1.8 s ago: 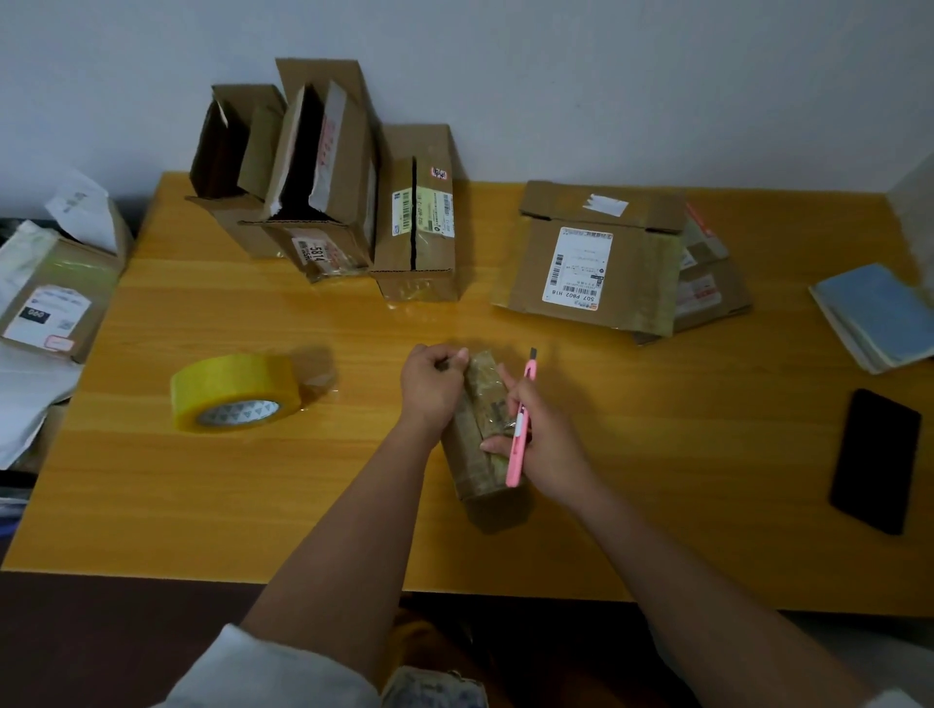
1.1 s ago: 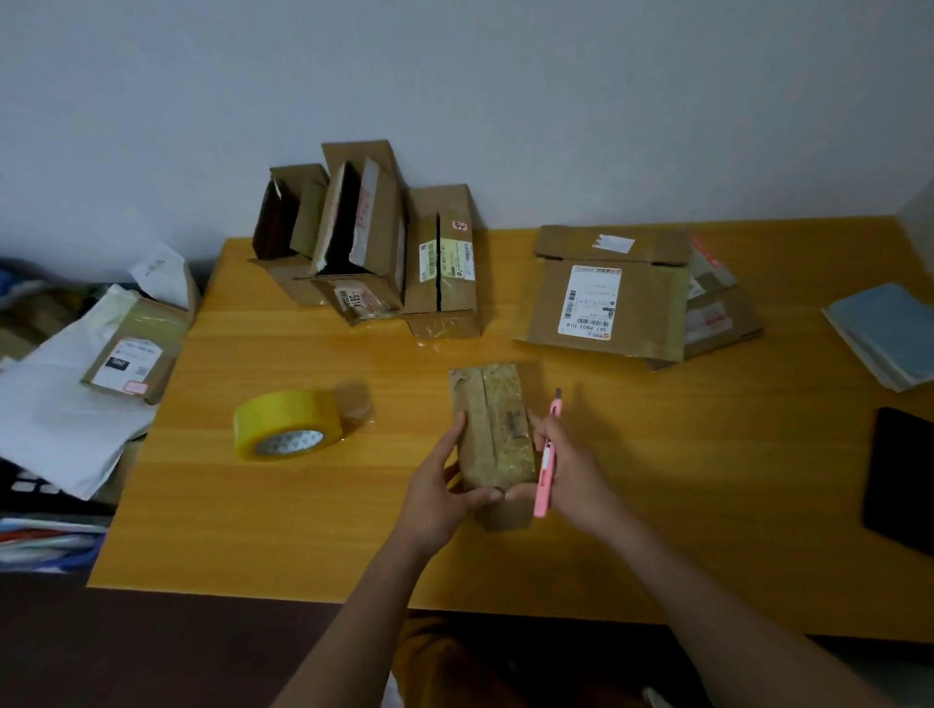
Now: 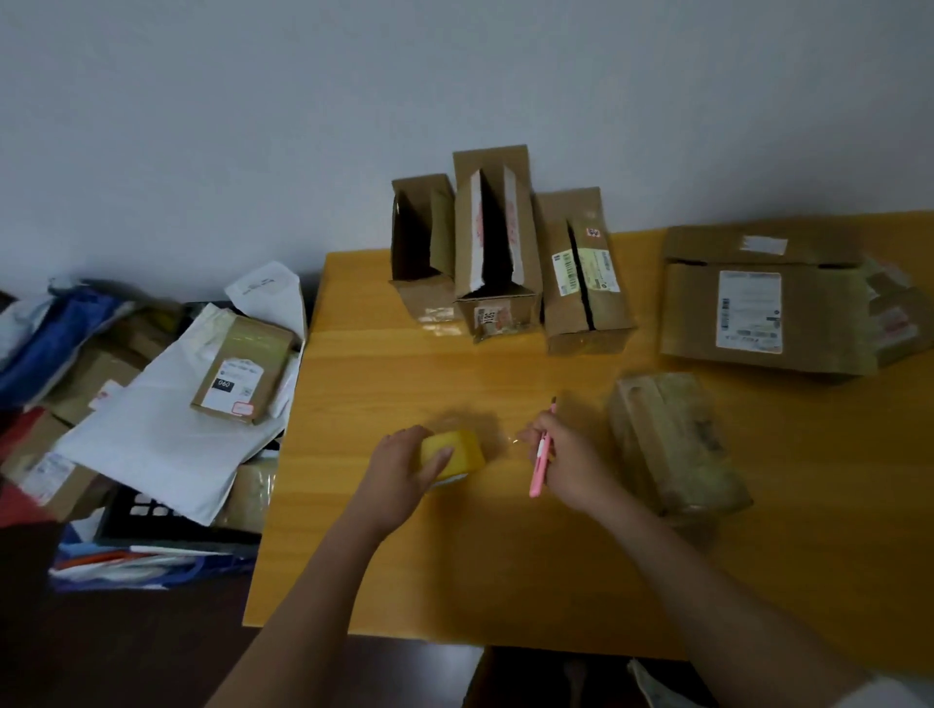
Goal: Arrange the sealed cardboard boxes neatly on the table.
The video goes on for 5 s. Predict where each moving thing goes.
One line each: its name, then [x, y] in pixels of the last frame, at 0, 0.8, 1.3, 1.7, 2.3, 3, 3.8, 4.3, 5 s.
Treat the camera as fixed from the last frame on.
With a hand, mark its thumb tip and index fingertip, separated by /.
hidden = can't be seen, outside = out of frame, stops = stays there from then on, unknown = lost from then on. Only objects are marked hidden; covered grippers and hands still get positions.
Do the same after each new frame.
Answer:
yellow packing tape roll: [448, 457] [388, 476] [377, 514] [373, 518] [375, 516] [397, 487] [425, 505] stops
pink utility knife: [543, 451] [453, 442] [440, 460] [460, 450] [460, 469] [482, 438] [485, 471] stops
left hand: [449, 448]/[437, 447] [377, 473]/[371, 484] [356, 492]/[340, 527] [360, 495]/[347, 529] [346, 492]/[337, 528] [355, 450]/[378, 453] [404, 503]/[405, 490] [398, 496]/[404, 488] [400, 505]/[406, 494]
right hand: [545, 465]/[531, 452] [428, 434]/[446, 436] [422, 459]/[430, 452] [436, 472]/[440, 453] [431, 485]/[446, 466] [426, 465]/[452, 445] [435, 486]/[466, 473] [438, 488]/[465, 472] [445, 491]/[469, 476]

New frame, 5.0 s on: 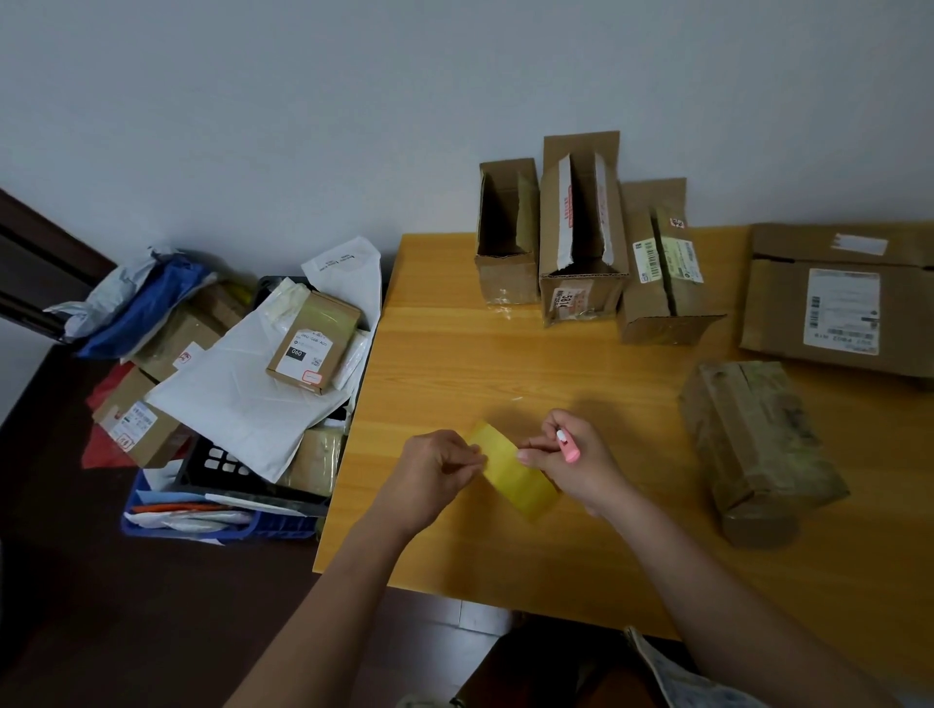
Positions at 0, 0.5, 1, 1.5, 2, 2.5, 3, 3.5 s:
pink utility knife: [566, 444] [572, 448] [570, 455] [549, 455] [560, 468] stops
left hand: [479, 467]/[485, 458] [489, 476]/[496, 477] [459, 451]/[469, 453] [453, 449]/[458, 453] [497, 463]/[501, 458] [510, 466]/[512, 458] stops
right hand: [522, 459]/[550, 445] [526, 462]/[554, 448] [529, 465]/[555, 451] [508, 470]/[541, 449] [508, 471]/[548, 459] [526, 486]/[547, 465] stops

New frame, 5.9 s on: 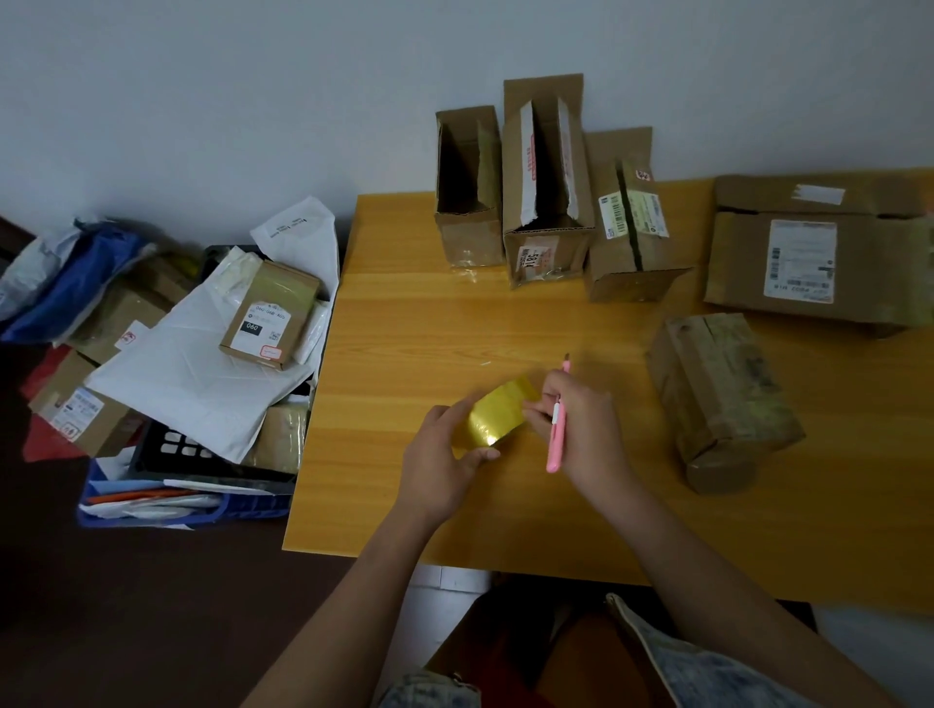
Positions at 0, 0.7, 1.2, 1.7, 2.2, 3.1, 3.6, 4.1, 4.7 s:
yellow packing tape roll: [496, 415] [499, 420] [496, 418] [501, 413] [500, 428] [500, 430] [494, 432] [483, 369] [491, 333]
pink utility knife: [559, 418] [557, 434] [552, 434] [553, 421] [560, 426] [552, 440] [569, 444] [554, 425] [588, 416]
left hand: [497, 446]/[477, 387] [501, 451]/[483, 394] [498, 451]/[478, 396] [508, 444]/[481, 407] [507, 463]/[478, 426] [511, 466]/[481, 430] [492, 433]/[497, 431] [492, 389]/[487, 384] [504, 374]/[498, 354]
right hand: [530, 411]/[546, 409] [531, 421]/[542, 426] [525, 414]/[541, 425] [529, 403]/[541, 412] [535, 419]/[550, 419] [526, 433]/[539, 434] [542, 423]/[560, 434] [484, 424]/[531, 415] [494, 409]/[562, 402]

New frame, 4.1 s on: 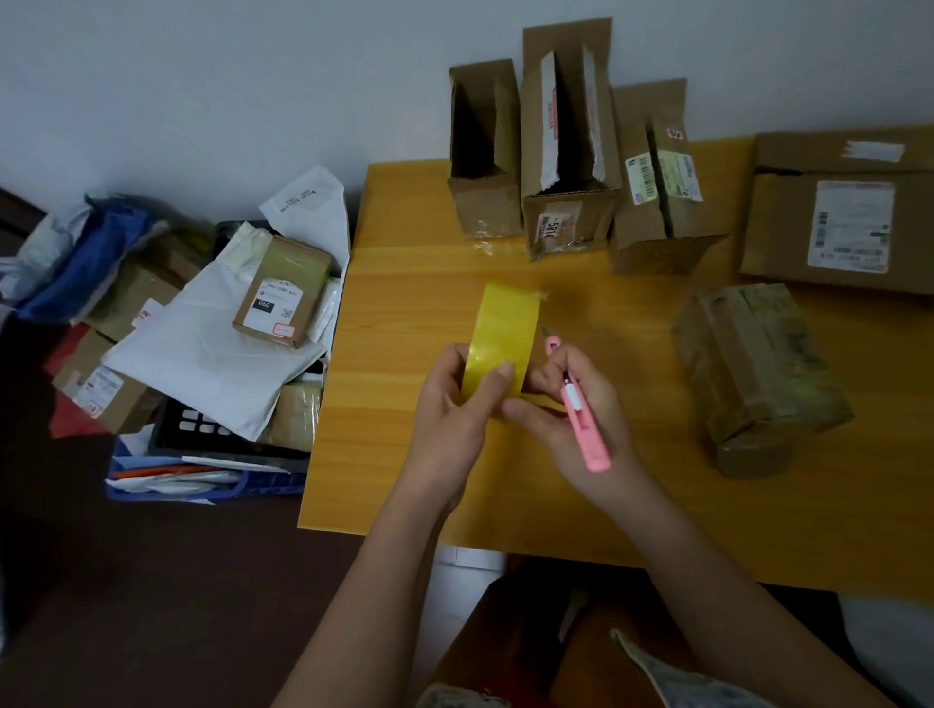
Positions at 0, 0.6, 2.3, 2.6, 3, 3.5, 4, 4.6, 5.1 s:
yellow packing tape roll: [501, 345] [510, 303] [504, 295] [497, 299] [501, 300] [505, 333] [500, 354] [517, 363] [567, 345]
pink utility knife: [576, 404] [619, 394] hidden hidden hidden [624, 367] [596, 387] [675, 351] [761, 273]
left hand: [509, 365]/[504, 361] [524, 348]/[517, 326] [505, 346]/[515, 318] [501, 346]/[509, 318] [512, 338]/[510, 325] [527, 366]/[527, 333] [538, 385]/[535, 357] [536, 382]/[537, 350] [571, 386]/[578, 330]
right hand: [501, 402]/[551, 394] [513, 386]/[589, 379] unknown

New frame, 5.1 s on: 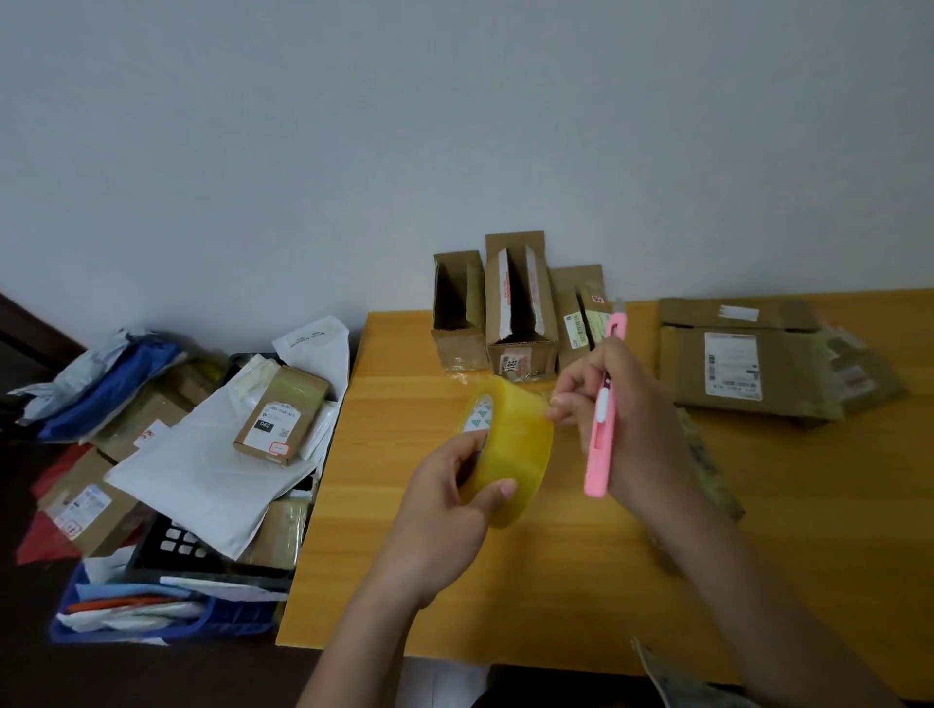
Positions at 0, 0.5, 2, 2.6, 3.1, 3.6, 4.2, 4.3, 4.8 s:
yellow packing tape roll: [505, 448] [592, 422] [789, 456] [695, 474] [636, 476] [734, 440] [811, 465] [805, 449] [705, 502]
pink utility knife: [604, 404] [704, 389] outside [883, 424] [773, 397] [786, 374] [885, 380] [910, 378] [855, 456]
left hand: [511, 478]/[515, 440] [616, 440]/[598, 389] [797, 508]/[799, 463] [686, 556]/[700, 503] [668, 565]/[664, 524] [671, 473]/[636, 464] [815, 501]/[770, 490] [811, 491]/[771, 475] [740, 480]/[689, 494]
right hand: [553, 380]/[581, 391] [616, 368]/[675, 371] [869, 377]/[923, 377] [809, 423]/[846, 408] [712, 400]/[752, 379] [713, 394]/[759, 366] [801, 401]/[849, 373] [822, 397]/[867, 371] [801, 446]/[842, 448]

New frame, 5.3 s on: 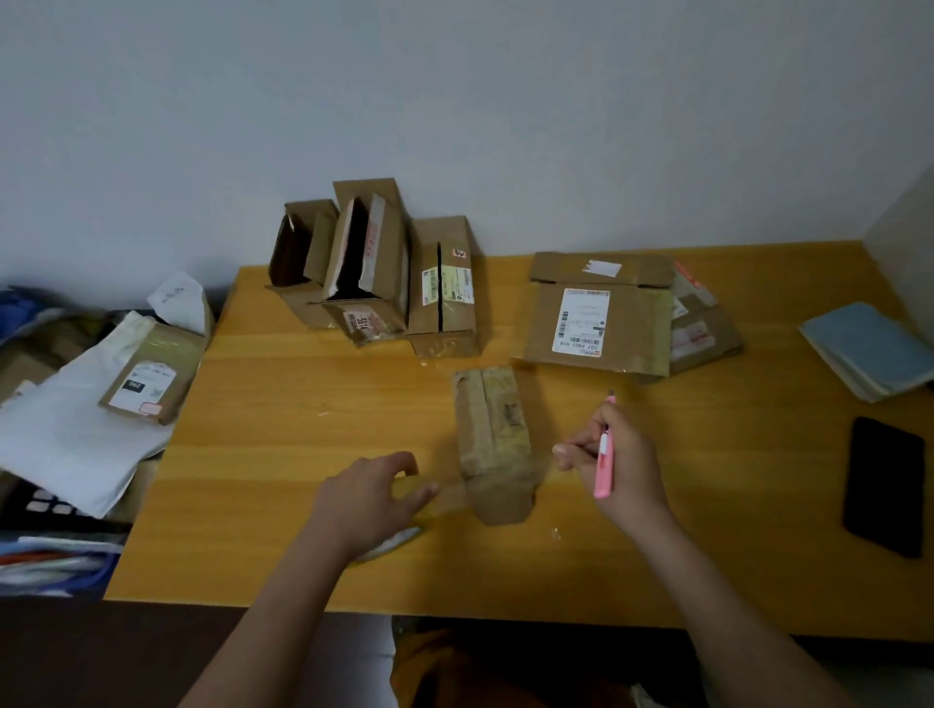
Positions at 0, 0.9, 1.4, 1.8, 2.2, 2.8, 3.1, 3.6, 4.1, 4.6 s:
small taped cardboard box: [493, 438] [493, 438] [493, 438] [489, 428] [486, 426] [483, 428] [484, 431] [481, 432] [472, 429] [463, 423]
yellow packing tape roll: [382, 523] [383, 489] [370, 499] [369, 500] [371, 501] [378, 508] [377, 511] [397, 543] [392, 558] [383, 554]
pink utility knife: [604, 454] [591, 462] [570, 470] [573, 468] [572, 458] [541, 466] [548, 457] [538, 466] [540, 444] [498, 504]
left hand: [438, 477]/[418, 469] [451, 459]/[418, 446] [456, 469]/[422, 462] [458, 469]/[423, 465] [462, 470]/[426, 467] [466, 467]/[431, 467] [470, 468]/[430, 468] [441, 487]/[437, 479] [428, 487]/[432, 501] [427, 490]/[428, 506]
right hand: [567, 456]/[594, 447] [545, 449]/[582, 451] [537, 467]/[563, 464] [536, 460]/[564, 461] [534, 455]/[566, 451] [518, 445]/[545, 460] [522, 444]/[549, 456] [518, 444]/[542, 459] [509, 430]/[530, 431] [471, 488]/[465, 475]

